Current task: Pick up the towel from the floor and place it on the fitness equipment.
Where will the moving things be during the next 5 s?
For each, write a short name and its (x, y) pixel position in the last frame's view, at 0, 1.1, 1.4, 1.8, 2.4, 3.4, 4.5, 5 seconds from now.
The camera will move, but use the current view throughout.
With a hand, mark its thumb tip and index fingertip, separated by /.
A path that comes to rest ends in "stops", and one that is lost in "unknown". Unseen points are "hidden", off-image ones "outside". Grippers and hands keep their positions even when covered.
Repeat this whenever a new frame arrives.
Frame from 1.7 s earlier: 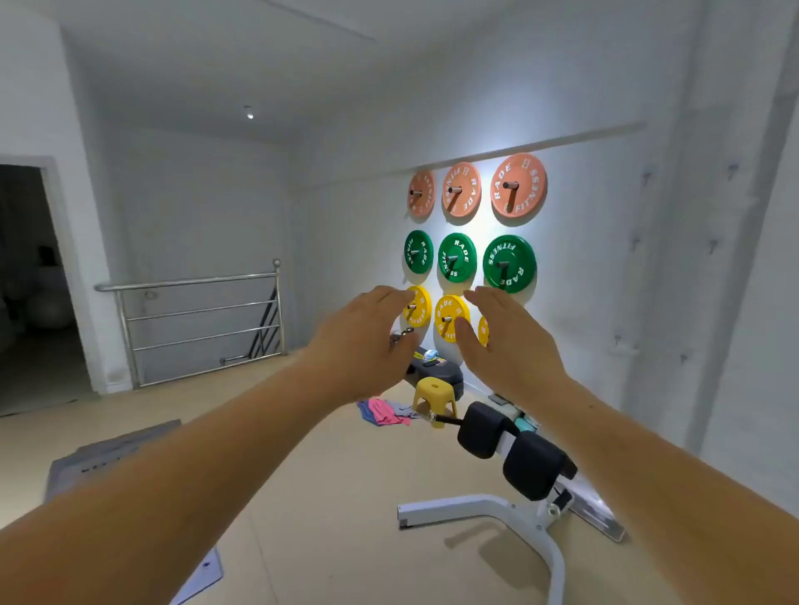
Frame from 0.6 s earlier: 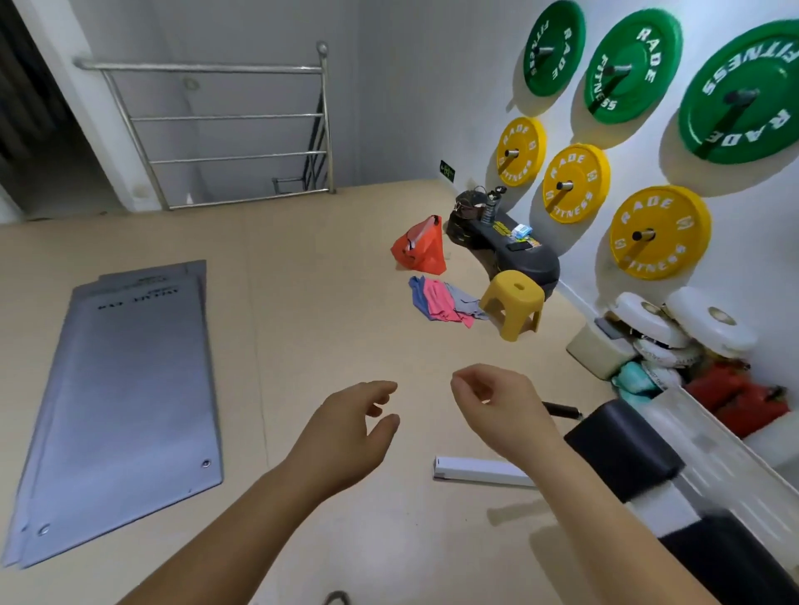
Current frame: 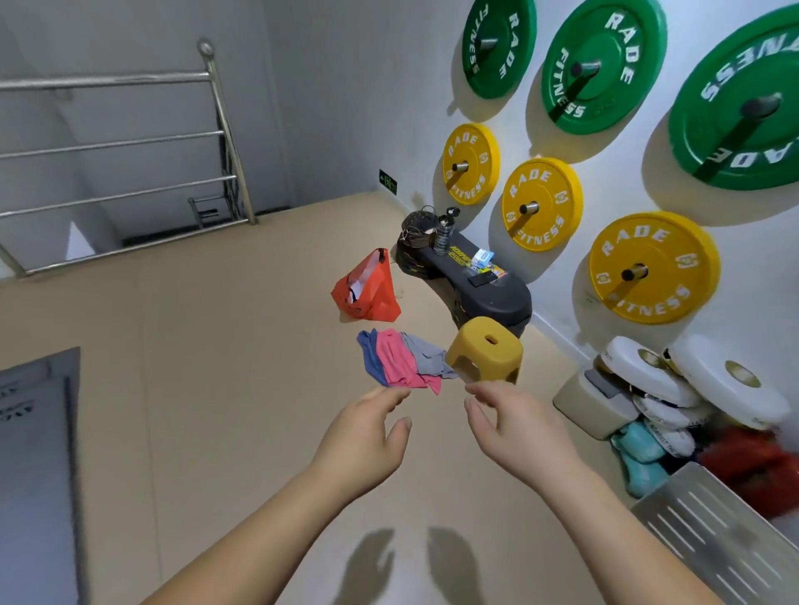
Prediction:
pink towel: (398, 359) (398, 359) (398, 359) (396, 359) (395, 334) (474, 212) outside outside
gray towel: (428, 357) (428, 357) (428, 357) (425, 354) (401, 321) (513, 216) hidden outside
blue towel: (371, 354) (371, 354) (371, 354) (368, 349) (372, 329) (462, 194) outside outside
left hand: (404, 420)/(406, 392) (383, 305)/(382, 306) (382, 340)/(376, 340) (382, 351)/(376, 350) (392, 321)/(390, 319) (468, 204)/(481, 181) outside outside
right hand: (469, 399)/(462, 387) (412, 300)/(415, 302) (410, 336)/(414, 338) (410, 347)/(419, 348) (394, 320)/(398, 318) (472, 204)/(490, 200) unknown

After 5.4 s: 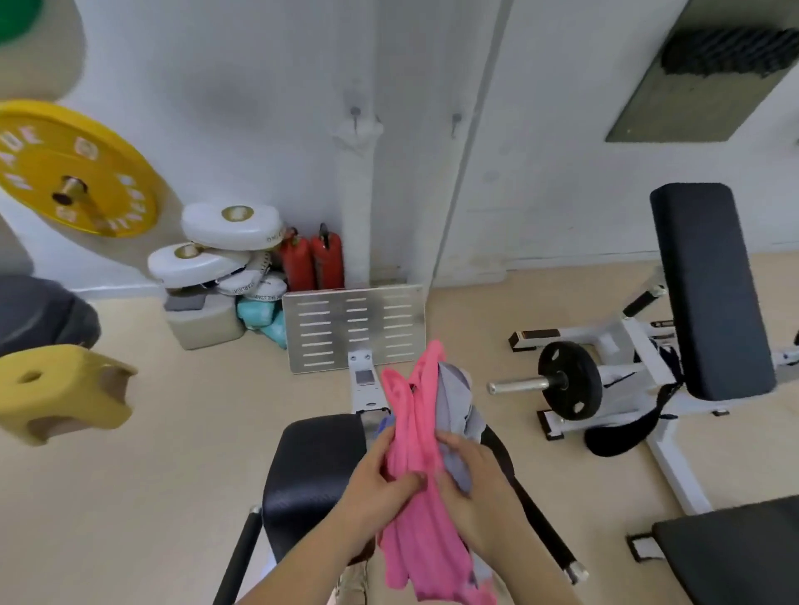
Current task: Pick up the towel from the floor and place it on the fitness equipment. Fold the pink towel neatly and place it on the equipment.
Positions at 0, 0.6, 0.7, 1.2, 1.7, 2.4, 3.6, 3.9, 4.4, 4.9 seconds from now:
pink towel: (417, 468) (373, 428) (379, 429) (381, 446) (357, 501) (336, 470) (212, 489) (321, 424) (357, 425) (363, 467)
gray towel: (454, 412) (420, 413) (433, 415) (445, 427) (445, 522) stops
blue towel: (386, 427) hidden hidden hidden (409, 558) stops
left hand: (417, 488)/(414, 437) (389, 454)/(381, 439) (403, 454)/(399, 436) (388, 467)/(383, 478) (303, 423)/(311, 432) (260, 367)/(270, 387) (189, 428)/(184, 420) (165, 376)/(174, 393) (302, 316)/(322, 309) (342, 355)/(346, 348)
right hand: (431, 473)/(433, 438) (429, 456)/(429, 445) (434, 452)/(434, 436) (420, 486)/(405, 451) (414, 478)/(402, 450) (418, 468)/(399, 453) (284, 371)/(247, 383) (342, 350)/(366, 319) (376, 272)/(371, 321) (381, 360)/(377, 366)

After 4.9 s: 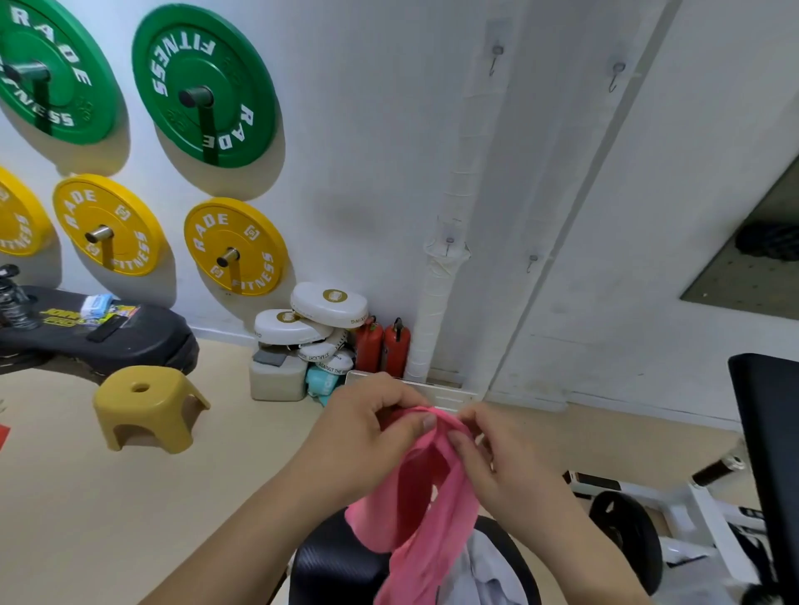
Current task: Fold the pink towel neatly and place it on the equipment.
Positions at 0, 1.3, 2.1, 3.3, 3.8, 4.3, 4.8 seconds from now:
pink towel: (424, 505) (409, 539) (409, 561) outside outside (529, 574) outside
left hand: (427, 420)/(432, 415) (401, 447)/(404, 450) (332, 447)/(325, 462) (426, 521)/(443, 508) (420, 521)/(442, 506) (447, 518)/(459, 510) outside/(646, 604)
right hand: (450, 433)/(446, 436) (439, 488)/(439, 487) (484, 471)/(493, 477) (440, 513)/(422, 530) (426, 512)/(416, 510) (616, 443)/(604, 454) (775, 535)/(772, 556)

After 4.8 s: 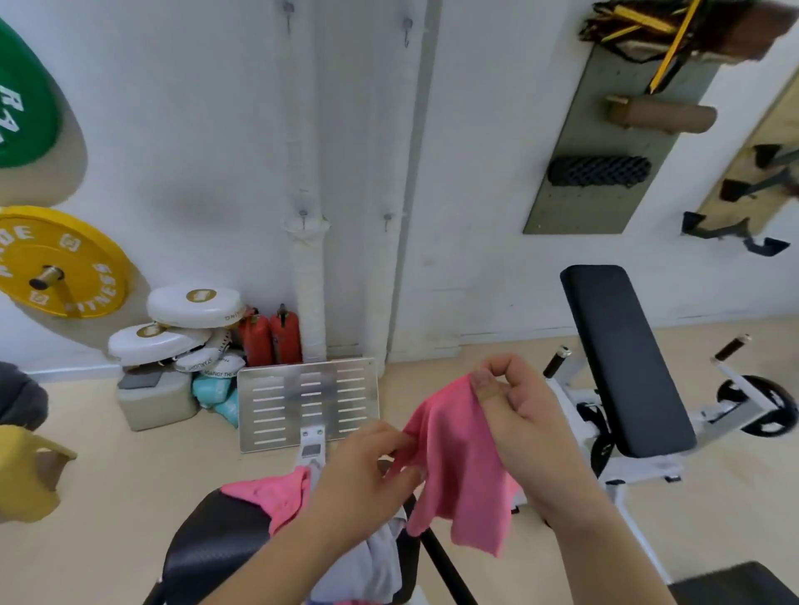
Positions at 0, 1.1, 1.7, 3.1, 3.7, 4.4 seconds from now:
pink towel: (462, 462) (481, 439) (479, 439) (164, 465) (217, 407) (241, 419)
left hand: (418, 471)/(428, 461) (386, 450)/(385, 454) (344, 384)/(355, 380) (173, 414)/(185, 401) (153, 347)/(162, 342) (208, 367)/(207, 351)
right hand: (474, 368)/(469, 383) (574, 362)/(566, 370) (568, 360)/(560, 368) (181, 414)/(182, 418) (290, 431)/(303, 442) (284, 360)/(284, 363)

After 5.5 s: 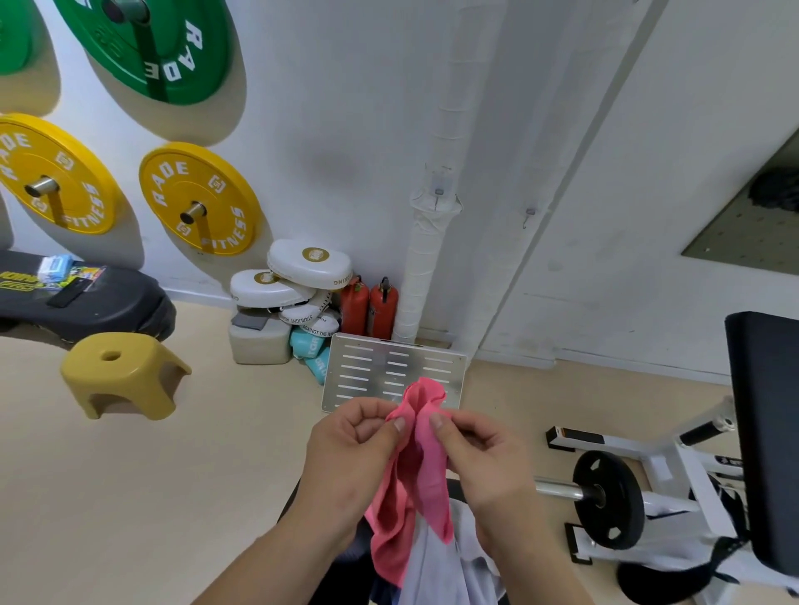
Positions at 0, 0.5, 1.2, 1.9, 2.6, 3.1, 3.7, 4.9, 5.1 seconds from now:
pink towel: (413, 474) (420, 493) (395, 446) (354, 434) (314, 509) (325, 502) (329, 501) (322, 534) (322, 534)
left hand: (402, 421)/(406, 417) (413, 427)/(427, 416) (396, 412)/(412, 403) (299, 381)/(306, 374) (298, 442)/(304, 445) (289, 479)/(301, 480) (284, 526)/(304, 509) (304, 569)/(325, 534) (370, 556)/(380, 551)
right hand: (432, 418)/(428, 412) (425, 428)/(417, 418) (430, 433)/(438, 377) (403, 390)/(397, 398) (369, 459)/(365, 455) (372, 485)/(365, 491) (350, 566)/(360, 542) (411, 522)/(425, 508) (438, 543)/(448, 541)

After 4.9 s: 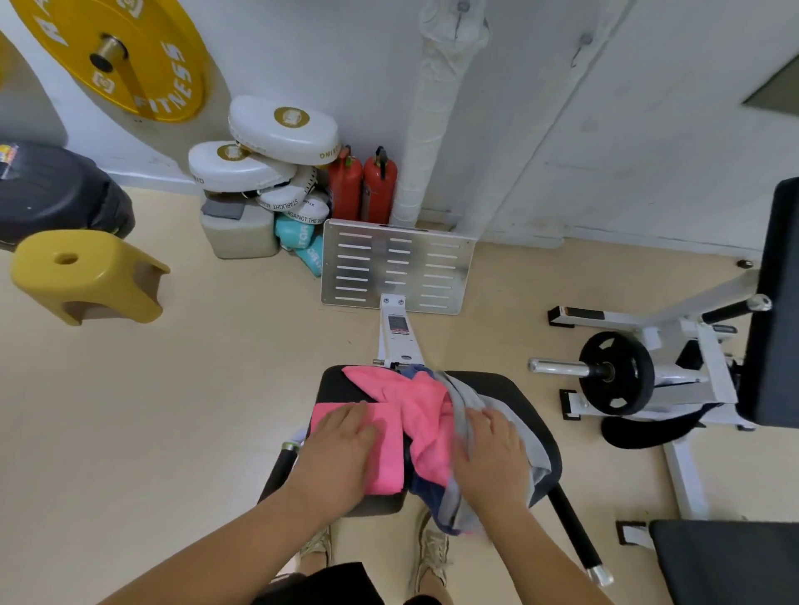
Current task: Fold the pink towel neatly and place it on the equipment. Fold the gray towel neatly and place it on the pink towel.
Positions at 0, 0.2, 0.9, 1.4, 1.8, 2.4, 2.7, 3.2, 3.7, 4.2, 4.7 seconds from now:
gray towel: (499, 443) (490, 449) (550, 481) outside outside outside outside outside outside outside outside
left hand: (350, 487)/(365, 450) (424, 477)/(431, 467) (478, 500)/(471, 491) (687, 485)/(711, 415) outside outside outside (793, 513)/(764, 534) outside outside/(734, 515) (757, 531)/(796, 534)
right hand: (457, 433)/(467, 415) (484, 448)/(491, 443) (623, 425)/(617, 430) outside outside outside outside outside outside outside (779, 519)/outside

